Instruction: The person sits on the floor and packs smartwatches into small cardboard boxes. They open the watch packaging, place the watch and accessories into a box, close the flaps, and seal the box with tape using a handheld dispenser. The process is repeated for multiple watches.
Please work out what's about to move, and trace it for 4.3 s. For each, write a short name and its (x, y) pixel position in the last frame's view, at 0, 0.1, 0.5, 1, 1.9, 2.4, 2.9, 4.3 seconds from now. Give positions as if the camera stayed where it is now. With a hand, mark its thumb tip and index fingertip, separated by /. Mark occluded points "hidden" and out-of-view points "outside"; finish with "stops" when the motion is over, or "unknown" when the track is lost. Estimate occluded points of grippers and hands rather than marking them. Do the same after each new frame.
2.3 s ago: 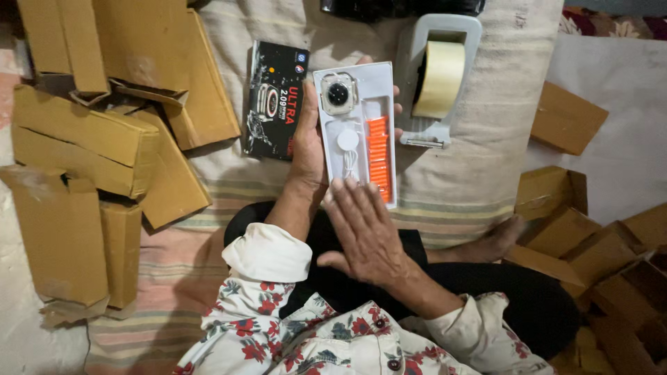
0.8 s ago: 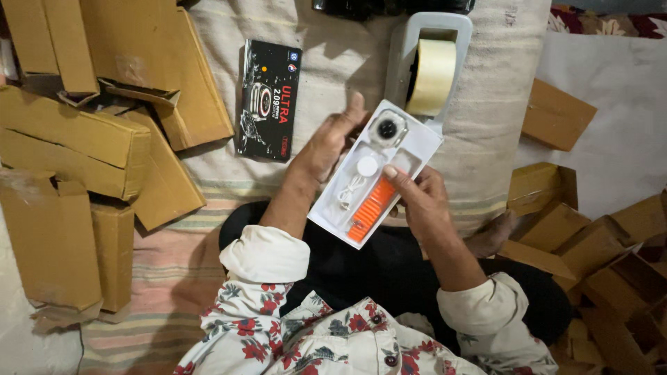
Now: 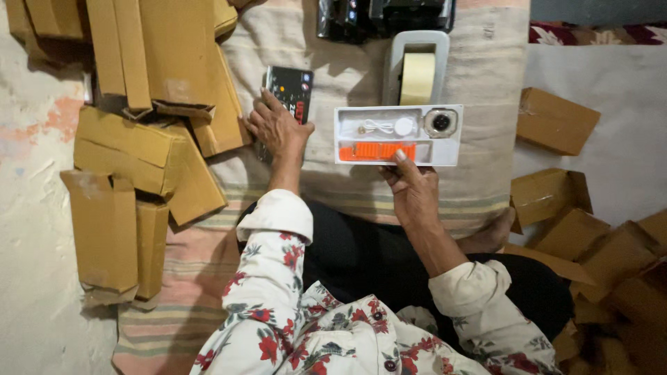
white tray with smartwatch and orange strap: (398, 135) (398, 136) (379, 146) (370, 150) (368, 149) (368, 150) (368, 150) (387, 132)
black ULTRA watch box lid: (285, 110) (294, 115) (306, 102) (303, 92) (303, 93) (303, 92) (304, 92) (303, 76)
left hand: (314, 128)/(264, 89) (315, 140)/(279, 89) (327, 121)/(279, 73) (319, 117)/(276, 65) (320, 119)/(277, 66) (321, 119)/(277, 67) (321, 119)/(277, 66) (310, 118)/(291, 47)
right hand: (402, 154)/(401, 145) (405, 155)/(404, 143) (389, 164)/(382, 164) (381, 169)/(375, 173) (379, 169)/(381, 187) (379, 168)/(382, 188) (379, 170)/(376, 176) (392, 164)/(392, 156)

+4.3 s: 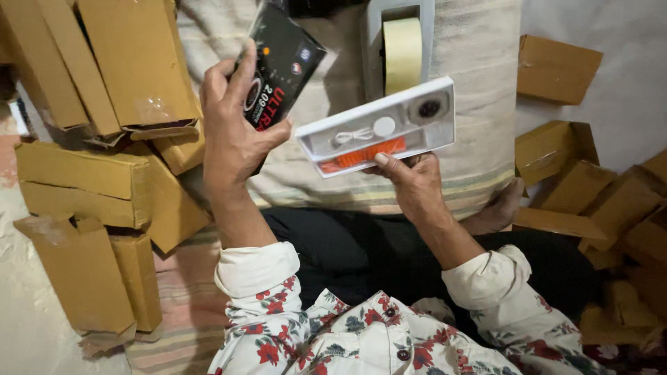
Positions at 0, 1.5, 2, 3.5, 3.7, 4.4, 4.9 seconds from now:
black ULTRA watch box lid: (269, 83) (371, 124) (351, 141) (362, 126) (366, 123) (420, 95) (350, 136)
small brown cardboard box: hidden hidden hidden hidden outside (308, 102) (297, 78)
left hand: (286, 124)/(249, 46) (384, 170)/(372, 89) (344, 110)/(339, 113) unknown
right hand: (386, 162)/(384, 152) (394, 154)/(368, 129) (367, 169)/(364, 152) (378, 159)/(373, 152) (382, 159)/(377, 150) (429, 150)/(417, 132) (385, 155)/(370, 161)

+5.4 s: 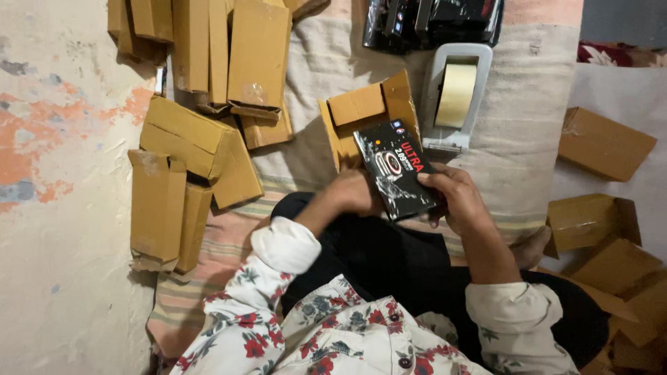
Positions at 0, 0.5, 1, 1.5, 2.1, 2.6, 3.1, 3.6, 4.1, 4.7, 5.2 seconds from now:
black ULTRA watch box lid: (398, 169) (395, 168) (363, 129) (368, 138) (365, 138) (372, 136) hidden hidden hidden hidden hidden
left hand: (379, 199)/(384, 182) (355, 136)/(347, 106) (338, 141)/(327, 104) (372, 170)/(371, 144) (376, 170)/(373, 141) (370, 132)/(366, 118) (383, 139)/(367, 108) (391, 144)/(367, 109) (416, 176)/(377, 115) (437, 153)/(391, 102) (436, 152)/(396, 125)
right hand: (427, 174)/(415, 171) (418, 171)/(413, 168) (378, 128)/(413, 99) (376, 180)/(413, 136) (374, 195)/(377, 184) (391, 175)/(403, 152) (389, 170)/(398, 143) (378, 187)/(380, 152) (465, 132)/(471, 135) (457, 133)/(462, 139) (449, 161)/(445, 169)

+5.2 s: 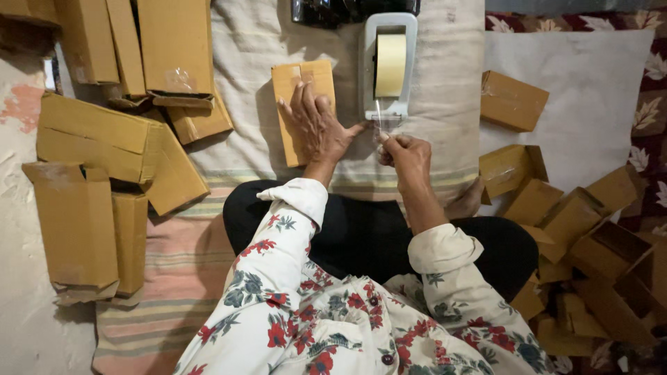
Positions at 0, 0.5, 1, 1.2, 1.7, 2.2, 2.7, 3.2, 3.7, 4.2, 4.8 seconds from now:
small brown cardboard box: (306, 112) (305, 110) (307, 108) (306, 106) (305, 110) (309, 112) (312, 105) (284, 114) (289, 119) (291, 122) (297, 108)
left hand: (370, 125)/(326, 101) (374, 126)/(352, 122) (363, 129)/(347, 118) (367, 126)/(345, 104) (274, 77)/(292, 63) (314, 94)/(292, 52) (316, 96)/(302, 54) (281, 77)/(229, 71) (278, 87)/(257, 85) (280, 88)/(257, 80) (291, 85)/(264, 66)
right hand: (383, 133)/(381, 141) (383, 139)/(383, 140) (377, 150)/(377, 156) (375, 157)/(374, 165) (314, 118)/(317, 131) (309, 109)/(315, 120) (322, 151)/(342, 169) (325, 123)/(338, 110) (299, 100)/(319, 79) (289, 102)/(308, 74) (301, 87)/(320, 66)

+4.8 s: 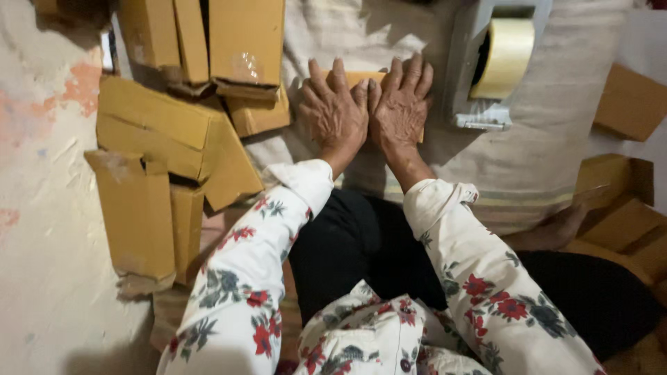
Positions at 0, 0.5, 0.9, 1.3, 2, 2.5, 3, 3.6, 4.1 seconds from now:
small brown cardboard box: (367, 106) (368, 99) (363, 100) (361, 102) (367, 106) (363, 110) (372, 110) (371, 114) (363, 84)
left hand: (364, 81)/(335, 57) (365, 69)/(347, 52) (366, 105)/(371, 63) (365, 111)/(371, 67) (346, 141)/(367, 64) (346, 139)/(363, 88) (352, 117)/(347, 81) (364, 117)/(346, 68) (367, 137)/(323, 75)
right hand: (373, 83)/(398, 58) (374, 78)/(395, 50) (373, 82)/(388, 66) (364, 138)/(381, 77) (378, 137)/(378, 65) (381, 128)/(375, 85) (392, 116)/(398, 78) (371, 107)/(408, 62) (418, 111)/(406, 57)

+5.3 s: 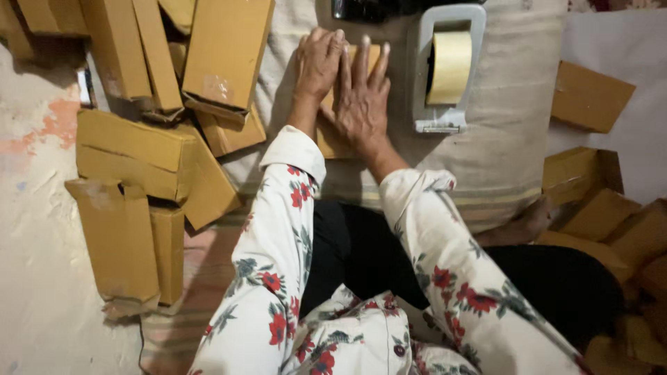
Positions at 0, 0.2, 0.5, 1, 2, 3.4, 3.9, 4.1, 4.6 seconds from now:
small brown cardboard box: (349, 102) (348, 96) (343, 104) (349, 95) (326, 110) (328, 118) (334, 116) (331, 115) (352, 128)
left hand: (346, 36)/(342, 41) (336, 36)/(334, 35) (339, 45)/(333, 52) (345, 70)/(316, 37) (283, 100)/(274, 119) (323, 92)/(293, 81) (333, 94)/(277, 76) (333, 96)/(276, 90) (345, 109)/(285, 94)
right hand: (319, 104)/(351, 50) (321, 102)/(342, 35) (332, 90)/(348, 47) (342, 110)/(374, 67) (360, 99)/(382, 93) (341, 100)/(354, 73) (340, 97)/(386, 67) (338, 98)/(386, 67) (361, 120)/(437, 60)

